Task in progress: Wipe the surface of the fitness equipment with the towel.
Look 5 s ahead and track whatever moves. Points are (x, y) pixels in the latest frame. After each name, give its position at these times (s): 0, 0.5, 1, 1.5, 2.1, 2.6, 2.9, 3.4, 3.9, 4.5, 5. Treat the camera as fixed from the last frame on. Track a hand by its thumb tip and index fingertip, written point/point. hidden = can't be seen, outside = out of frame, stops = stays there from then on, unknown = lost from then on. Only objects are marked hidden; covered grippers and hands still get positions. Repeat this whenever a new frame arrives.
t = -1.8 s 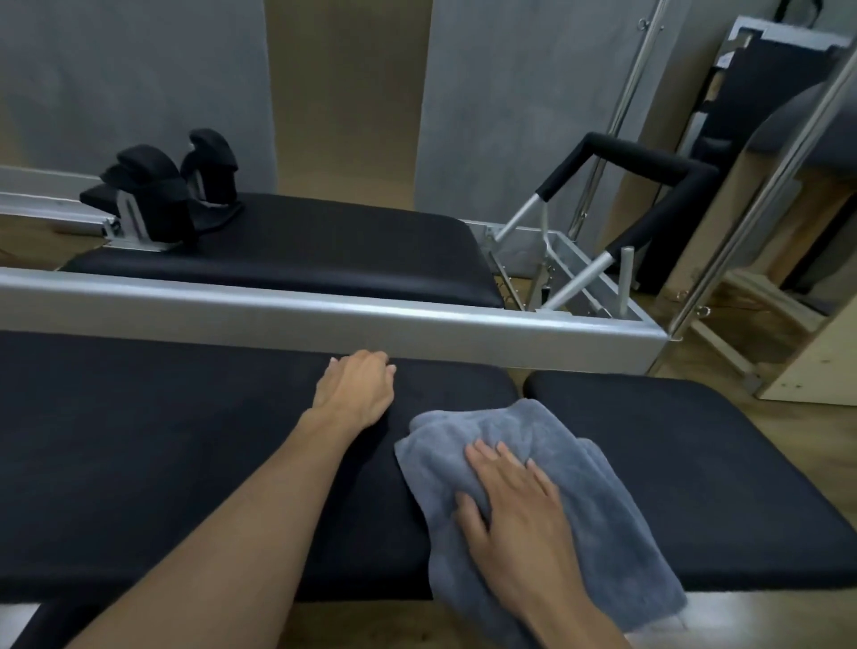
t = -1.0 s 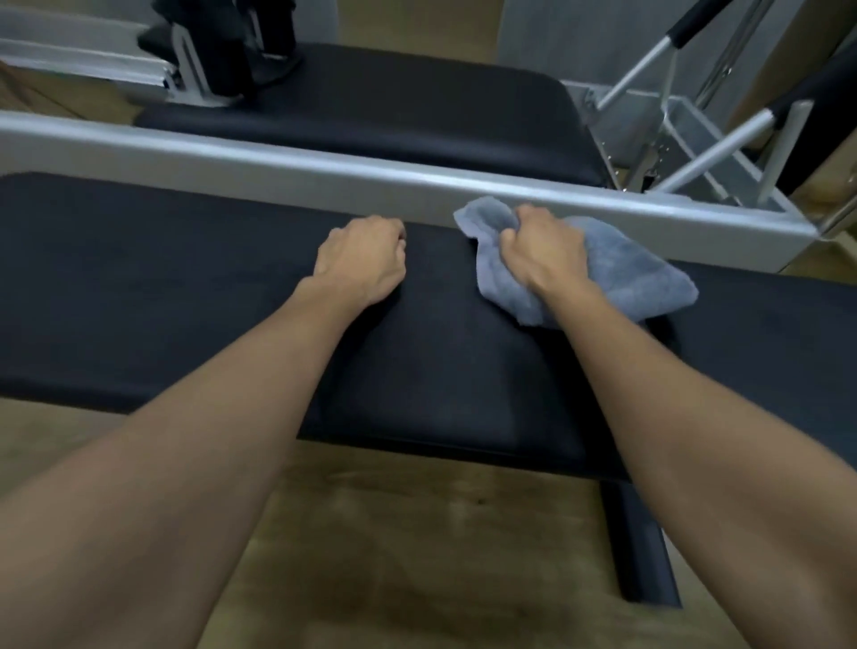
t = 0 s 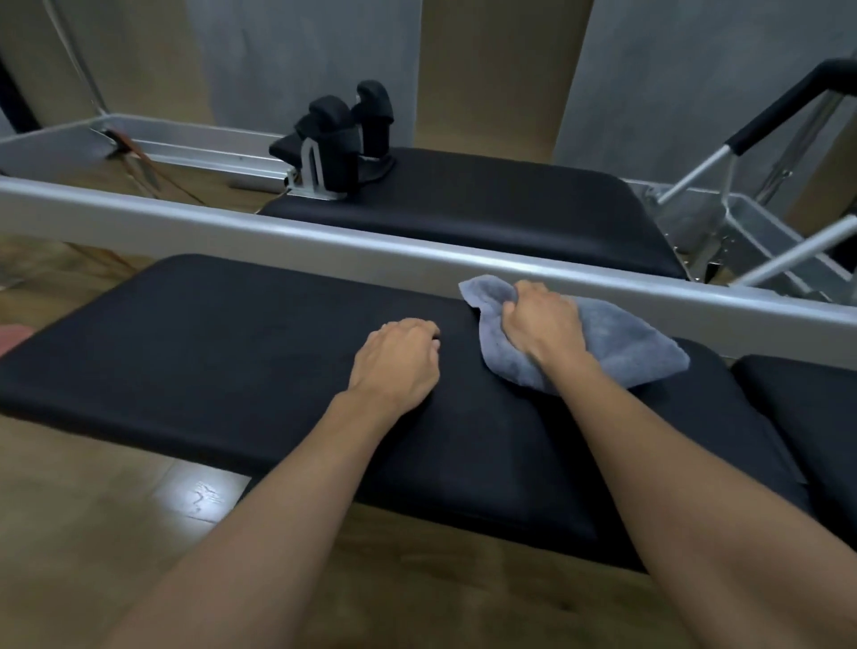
gray towel: (569, 337) (531, 475) (491, 320) (486, 319) (411, 415) (398, 305) (365, 325) (283, 353) (294, 297) (183, 338) (195, 277)
left hand: (430, 333)/(433, 329) (396, 332)/(401, 334) (357, 323)/(363, 324) (352, 328)/(363, 322) (293, 286)/(313, 280) (257, 280)/(272, 279) (212, 289)/(234, 283) (208, 263)/(229, 261) (141, 258)/(162, 258) (137, 246)/(141, 272) (62, 268)/(96, 287)
right hand: (510, 302)/(516, 306) (428, 446)/(441, 408) (432, 282)/(442, 290) (431, 285)/(440, 292) (321, 396)/(342, 366) (341, 270)/(356, 279) (304, 299)/(321, 294) (208, 328)/(232, 319) (235, 273)/(251, 270) (98, 324)/(111, 311) (111, 268)/(139, 269)

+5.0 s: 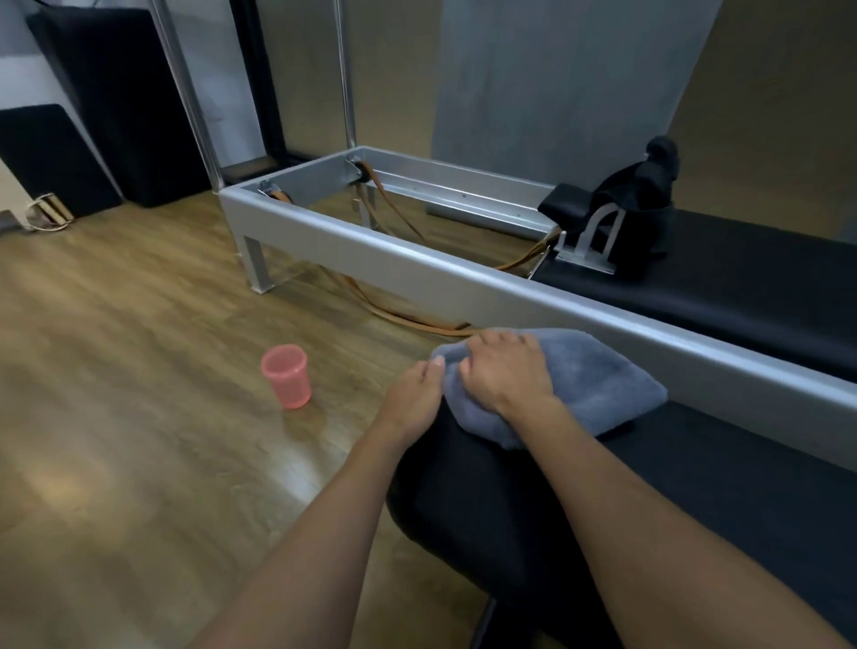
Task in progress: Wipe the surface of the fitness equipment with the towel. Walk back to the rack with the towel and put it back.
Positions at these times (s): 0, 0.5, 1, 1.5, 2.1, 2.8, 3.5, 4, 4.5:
gray towel: (546, 383) (506, 494) (778, 602) (770, 576) (825, 550) outside outside outside hidden
left hand: (435, 357)/(443, 371) (506, 376)/(481, 362) (683, 449)/(680, 434) (751, 435)/(687, 417) (788, 439)/(761, 454) outside/(804, 464) outside/(806, 428) outside unknown
right hand: (468, 358)/(477, 355) (419, 501)/(419, 462) (746, 577)/(708, 547) outside outside outside outside unknown

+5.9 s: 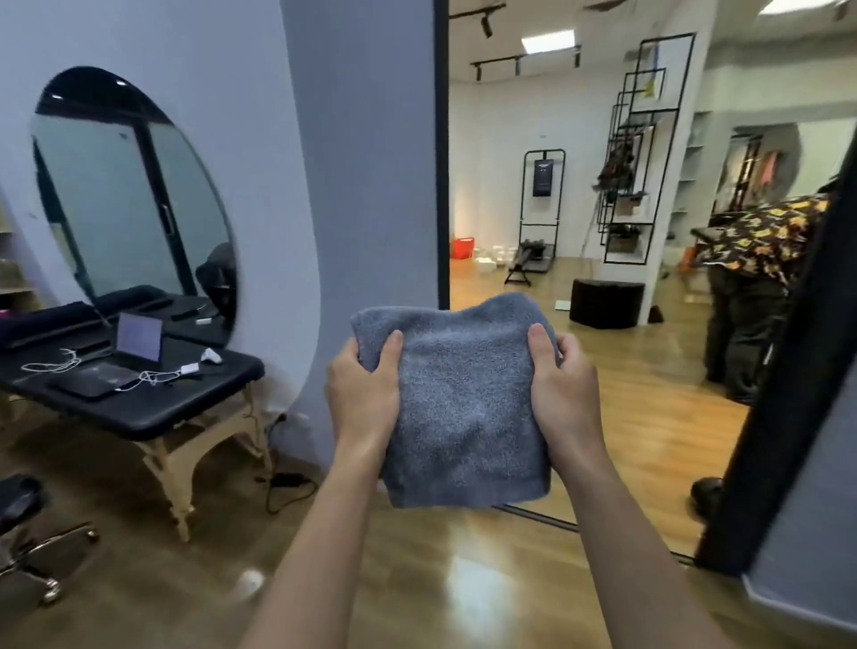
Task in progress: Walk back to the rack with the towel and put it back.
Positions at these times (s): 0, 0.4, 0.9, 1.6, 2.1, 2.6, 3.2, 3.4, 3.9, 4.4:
gray towel: (462, 401) (583, 341) (610, 276) (594, 248) (575, 229) (555, 219) (549, 210) (547, 208) stops
left hand: (394, 329)/(394, 349) (542, 285)/(541, 296) (584, 245)/(586, 251) (578, 229)/(579, 232) (563, 215)/(563, 218) (546, 208)/(546, 209) (541, 201)/(541, 203) (539, 200)/(539, 201) (544, 197)/(543, 200) (548, 196)/(548, 198)
right hand: (539, 323)/(526, 347) (644, 297)/(634, 312) (649, 250)/(643, 258) (615, 230)/(612, 237) (591, 215)/(589, 220) (567, 208)/(566, 212) (558, 200)/(557, 204) stops

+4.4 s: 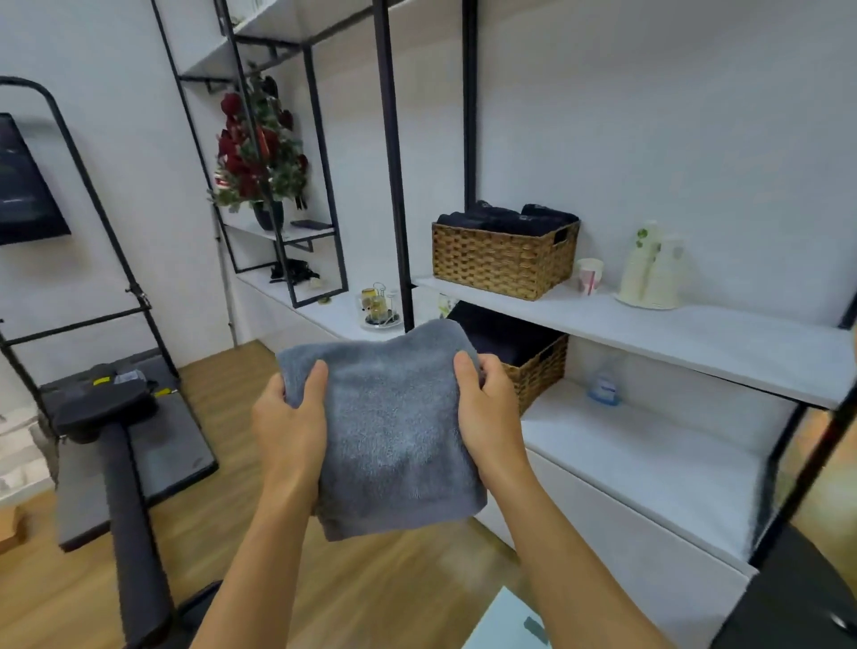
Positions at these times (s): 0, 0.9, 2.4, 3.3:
gray towel: (388, 428) (584, 454) (664, 454) (648, 433)
left hand: (317, 361)/(325, 384) (543, 365)/(539, 383) (635, 415)/(634, 414) (638, 394)/(640, 411)
right hand: (459, 351)/(454, 377) (702, 423)/(679, 439) (694, 443)/(712, 447) (667, 417)/(660, 422)

